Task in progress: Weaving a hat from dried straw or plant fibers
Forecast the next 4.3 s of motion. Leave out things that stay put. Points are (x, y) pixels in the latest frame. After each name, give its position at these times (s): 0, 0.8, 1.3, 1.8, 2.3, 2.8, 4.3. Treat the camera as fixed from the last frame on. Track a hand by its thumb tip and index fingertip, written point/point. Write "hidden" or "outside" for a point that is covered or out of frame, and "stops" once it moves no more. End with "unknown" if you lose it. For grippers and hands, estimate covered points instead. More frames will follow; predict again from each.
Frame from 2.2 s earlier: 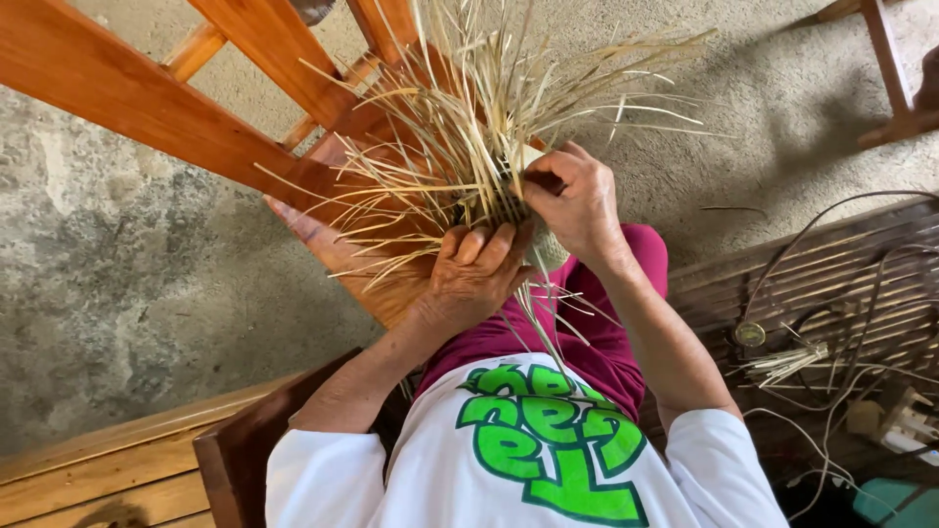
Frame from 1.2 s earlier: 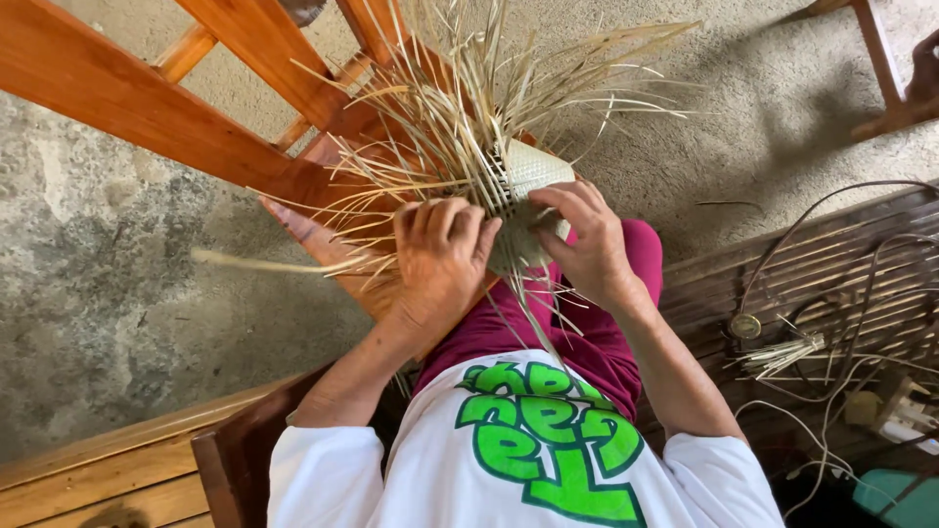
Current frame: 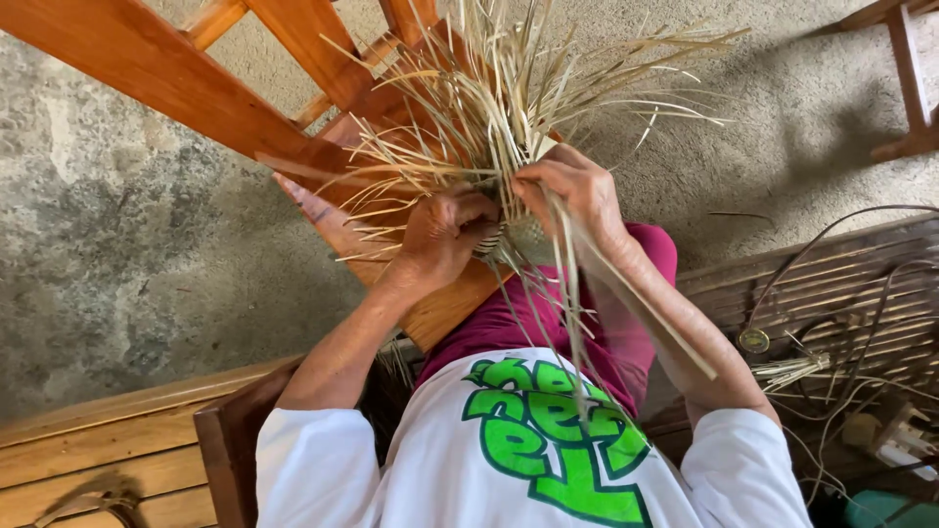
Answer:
left hand: (501, 226)/(501, 221) (506, 222)/(499, 213) (536, 217)/(504, 215) (519, 224)/(496, 220) (528, 226)/(498, 219) (533, 221)/(497, 219) (534, 212)/(505, 223)
right hand: (519, 185)/(517, 179) (506, 203)/(512, 201) (514, 208)/(524, 197) (533, 211)/(524, 199) (518, 202)/(515, 201) (524, 199)/(518, 198) (539, 209)/(535, 209)

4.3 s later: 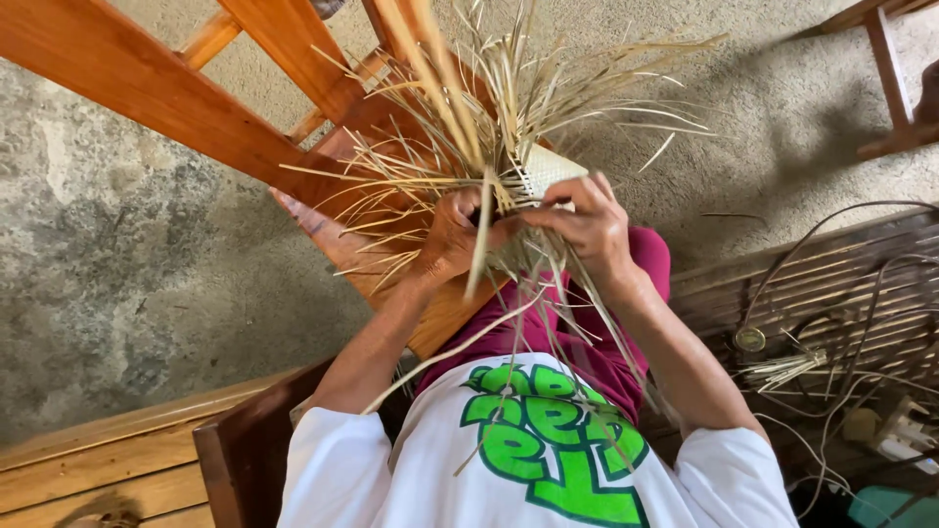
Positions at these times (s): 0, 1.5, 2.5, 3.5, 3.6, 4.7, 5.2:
left hand: (526, 221)/(499, 232) (525, 211)/(497, 219) (533, 217)/(486, 201) (538, 219)/(497, 232) (541, 218)/(499, 233) (483, 272)/(455, 252) (508, 219)/(490, 212)
right hand: (531, 218)/(527, 218) (557, 220)/(560, 224) (548, 237)/(562, 225) (530, 204)/(519, 203) (527, 208)/(522, 214) (582, 231)/(593, 204) (539, 249)/(552, 236)

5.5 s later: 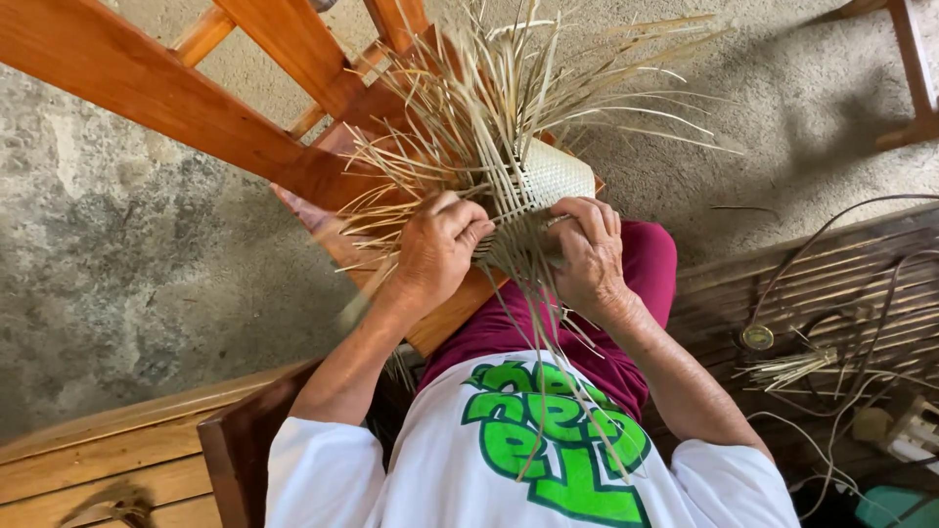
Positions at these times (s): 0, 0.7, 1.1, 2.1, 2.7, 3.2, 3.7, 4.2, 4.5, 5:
left hand: (496, 226)/(482, 225) (490, 223)/(493, 217) (495, 235)/(496, 217) (513, 215)/(491, 218) (521, 221)/(488, 219) (518, 210)/(485, 219) (522, 201)/(488, 212) (545, 209)/(509, 217) (545, 215)/(508, 221) (539, 203)/(513, 198)
right hand: (534, 244)/(550, 241) (516, 183)/(513, 182) (507, 210)/(505, 192) (493, 205)/(495, 201) (503, 197)/(507, 196) (528, 216)/(537, 225) (538, 226)/(536, 236) (510, 172)/(516, 159) (533, 205)/(542, 199) (520, 182)/(523, 181)

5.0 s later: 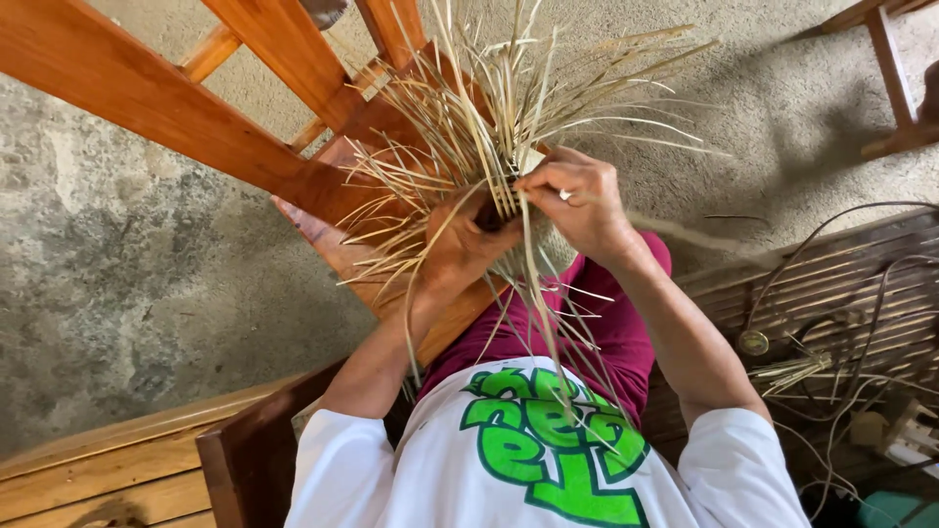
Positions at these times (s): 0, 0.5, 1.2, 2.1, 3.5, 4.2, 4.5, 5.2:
left hand: (538, 212)/(513, 207) (534, 218)/(493, 198) (529, 217)/(471, 210) (532, 221)/(482, 209) (478, 239)/(448, 253) (503, 217)/(488, 214) (484, 226)/(481, 214) (500, 225)/(495, 213)
right hand: (519, 191)/(522, 190) (533, 203)/(522, 202) (529, 215)/(525, 205) (534, 222)/(534, 211) (556, 224)/(554, 194) (520, 248)/(537, 202) (523, 231)/(515, 193) (501, 225)/(493, 199)

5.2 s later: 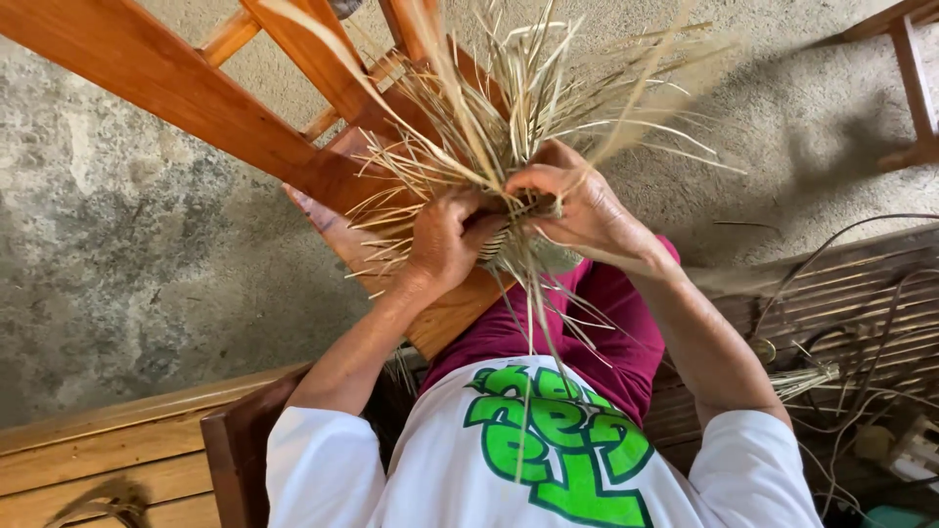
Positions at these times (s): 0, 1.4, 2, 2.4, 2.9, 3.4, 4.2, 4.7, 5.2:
left hand: (510, 222)/(506, 210) (521, 223)/(501, 222) (521, 214)/(501, 216) (532, 221)/(502, 220) (539, 216)/(512, 221) (549, 209)/(518, 220) (550, 198)/(539, 206) (535, 208)/(498, 185) (537, 209)/(497, 194)
right hand: (512, 222)/(505, 196) (512, 193)/(514, 181) (528, 225)/(526, 221) (532, 197)/(537, 194) (529, 171)/(525, 165) (534, 193)/(534, 183) (540, 179)/(542, 168) (552, 216)/(543, 191) (532, 232)/(551, 211)

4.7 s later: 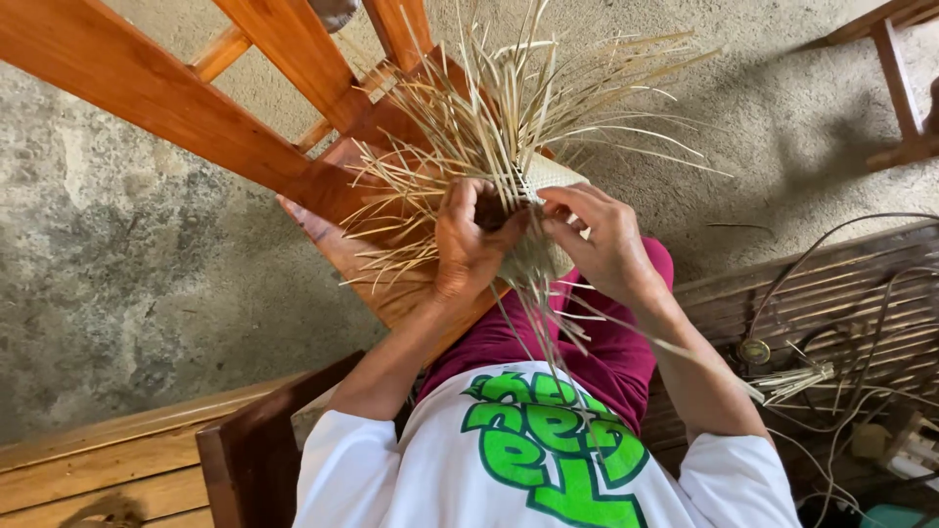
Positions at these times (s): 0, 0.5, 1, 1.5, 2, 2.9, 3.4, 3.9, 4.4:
left hand: (528, 215)/(491, 193) (530, 216)/(490, 203) (523, 168)/(483, 204) (504, 216)/(488, 213) (504, 225)/(497, 217) (504, 217)/(495, 216) (516, 218)/(494, 218) (529, 219)/(497, 221) (530, 209)/(498, 219)
right hand: (545, 223)/(536, 199) (526, 239)/(544, 218) (551, 203)/(552, 153) (546, 255)/(546, 192) (496, 192)/(498, 176) (500, 193)/(505, 185) (506, 196)/(509, 181) (509, 192)/(517, 181) (515, 181)/(510, 186)

